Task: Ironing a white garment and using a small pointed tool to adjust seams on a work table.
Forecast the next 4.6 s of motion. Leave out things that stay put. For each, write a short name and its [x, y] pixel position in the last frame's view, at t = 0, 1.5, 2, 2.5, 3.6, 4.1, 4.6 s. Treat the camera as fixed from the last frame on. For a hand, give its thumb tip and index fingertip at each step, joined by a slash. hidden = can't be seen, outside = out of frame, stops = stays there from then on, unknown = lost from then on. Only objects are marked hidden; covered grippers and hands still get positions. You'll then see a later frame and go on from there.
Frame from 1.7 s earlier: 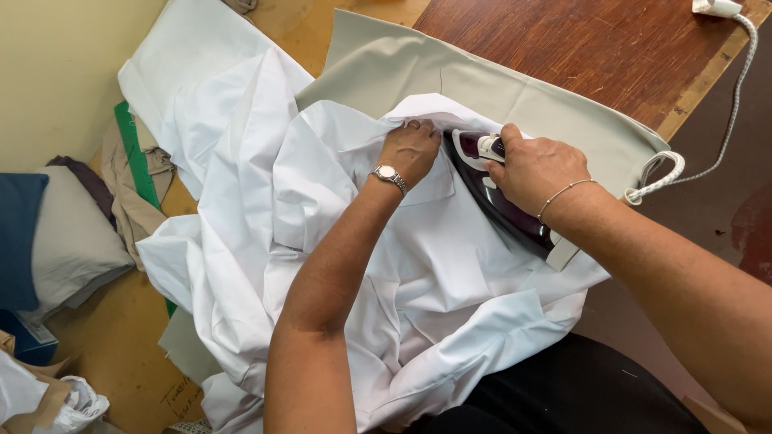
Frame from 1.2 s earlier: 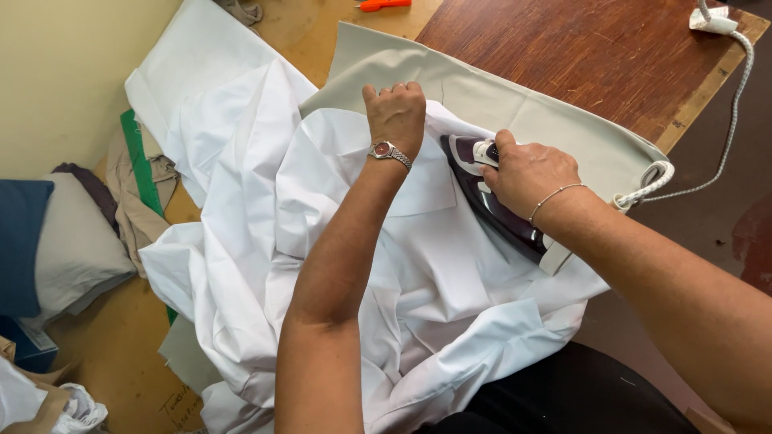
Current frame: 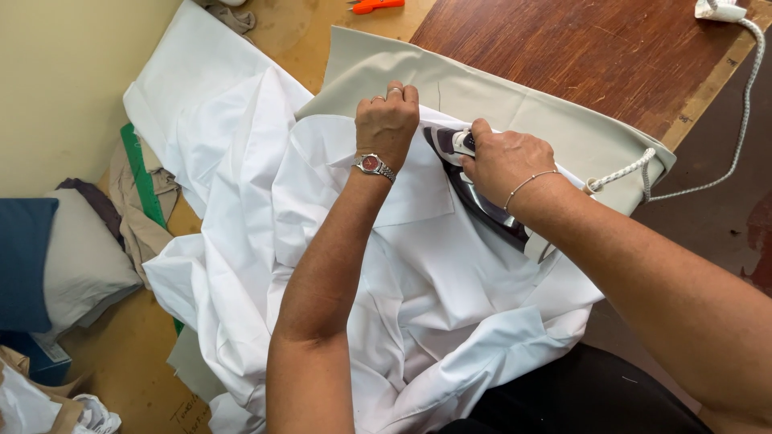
white garment: [356, 253] [382, 286] [388, 303] [304, 317] [346, 287] [205, 333] [260, 325]
purple and white steam iron: [485, 193] hidden [588, 18] [599, 57] stops
left hand: [395, 99]/[402, 98] [526, 432]/[495, 399] [483, 417]/[485, 410] outside outside outside outside

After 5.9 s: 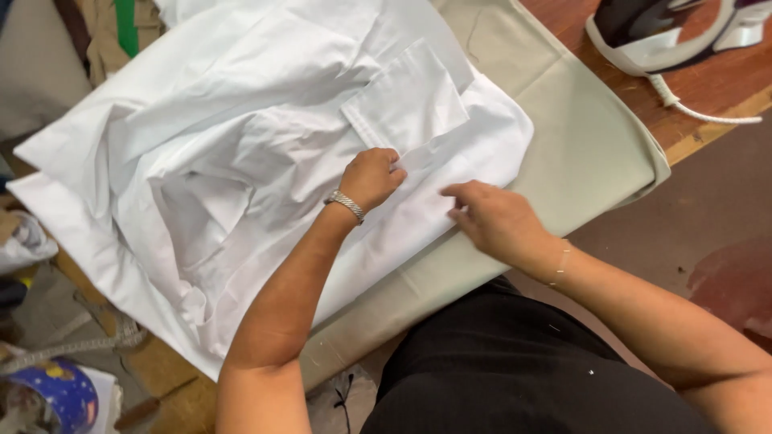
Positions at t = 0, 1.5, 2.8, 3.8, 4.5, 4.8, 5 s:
white garment: [265, 163] [318, 93] [309, 89] [306, 114] [304, 145] stops
left hand: [404, 176]/[396, 167] [453, 117]/[469, 112] [456, 116]/[478, 97] [478, 182]/[492, 179] [512, 173]/[512, 177] [511, 162]/[534, 132] [518, 164]/[535, 144]
right hand: [457, 209]/[445, 185] [514, 188]/[530, 165] [498, 182]/[526, 128] [534, 180]/[520, 139] [546, 171]/[532, 139] [542, 150]/[532, 113] [545, 155]/[529, 126]

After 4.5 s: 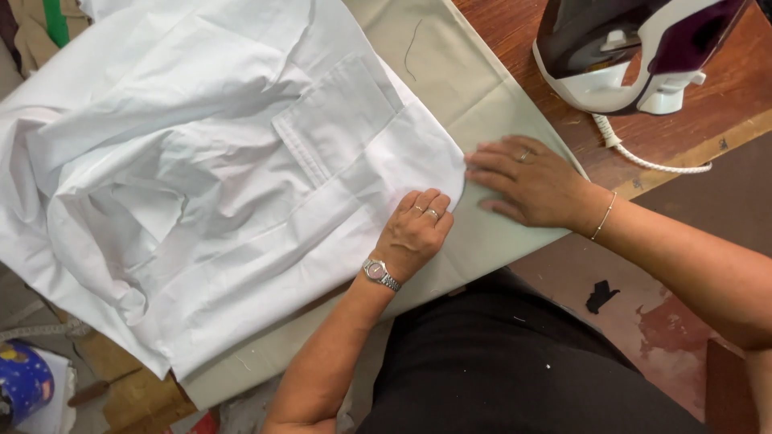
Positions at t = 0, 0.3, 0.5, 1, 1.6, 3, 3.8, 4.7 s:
white garment: [217, 175] [217, 183] [219, 181] [209, 180] [216, 166] [213, 185] [219, 192] [254, 256]
left hand: [445, 209]/[446, 212] [444, 198]/[466, 170] [451, 200]/[470, 181] [424, 133]/[426, 117] [423, 120]/[422, 113] [467, 202]/[446, 127] [482, 225]/[470, 159] [325, 329]/[330, 318]
right hand: [481, 209]/[469, 173] [480, 186]/[469, 147] [483, 191]/[467, 160] [466, 217]/[457, 188] [465, 214]/[456, 187] [479, 178]/[467, 165] [493, 183]/[478, 159] [546, 217]/[548, 213]

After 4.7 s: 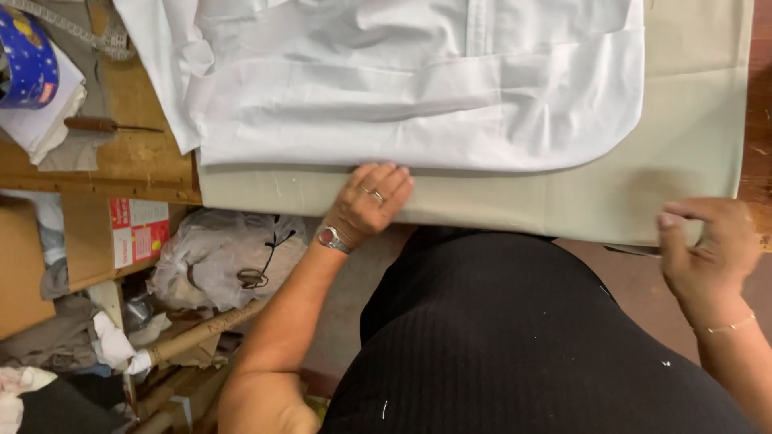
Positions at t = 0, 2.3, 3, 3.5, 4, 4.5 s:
white garment: [386, 72] [357, 75] [360, 82] [346, 77] [343, 78] [352, 76]
left hand: [405, 190]/[414, 184] [270, 118]/[252, 80] [325, 167]/[330, 148] [344, 161]/[346, 161] [320, 181]/[317, 187] [351, 155]/[360, 140]

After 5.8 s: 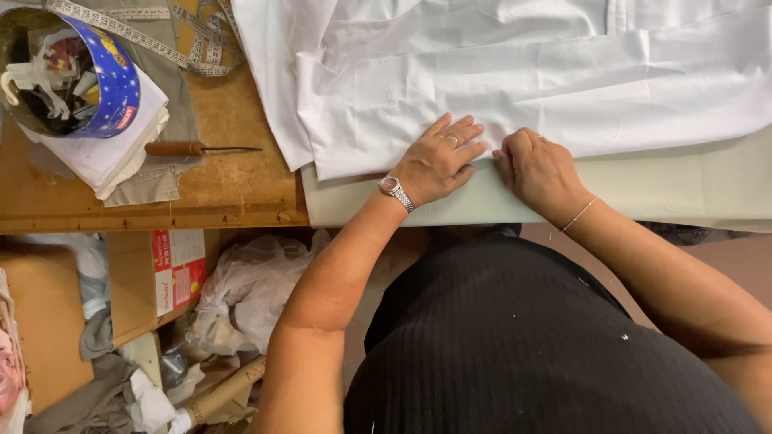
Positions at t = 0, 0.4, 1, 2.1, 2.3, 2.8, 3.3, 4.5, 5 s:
white garment: [482, 66] [485, 65] [485, 65] [496, 61] [478, 51] [487, 64] [485, 69] [527, 84] [518, 85]
left hand: [468, 166]/[483, 146] [472, 160]/[484, 147] [472, 159]/[484, 146] [423, 155]/[448, 147] [357, 167]/[372, 158] [343, 175]/[368, 164] [605, 202]/[621, 156] [646, 196]/[648, 165] [591, 205]/[597, 171]
right hand: [502, 151]/[515, 151] [493, 166]/[510, 149] [490, 157]/[501, 155] [630, 219]/[641, 234] outside [766, 127]/[762, 149] [678, 159]/[675, 150] unknown

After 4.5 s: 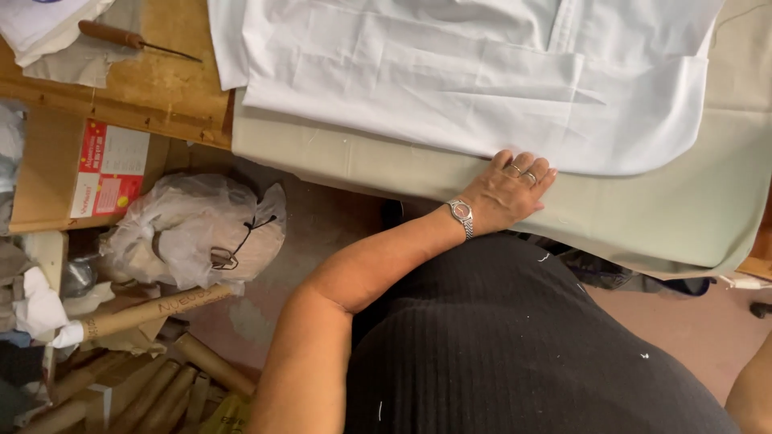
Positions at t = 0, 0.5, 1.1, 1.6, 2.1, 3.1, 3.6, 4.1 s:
white garment: [464, 66] [455, 64] [439, 63] [413, 53] [395, 31] [415, 24] [409, 9] [375, 15]
purple and white steam iron: hidden [659, 136] [532, 159] [484, 165] [435, 158] [385, 148] [288, 124] [282, 118]
left hand: [542, 202]/[549, 174] [494, 199]/[505, 167] [380, 140]/[390, 149] [307, 125]/[319, 133] [279, 105]/[270, 108] [261, 41]/[266, 42] [274, 40]/[261, 40] [190, 8]/[200, 16]

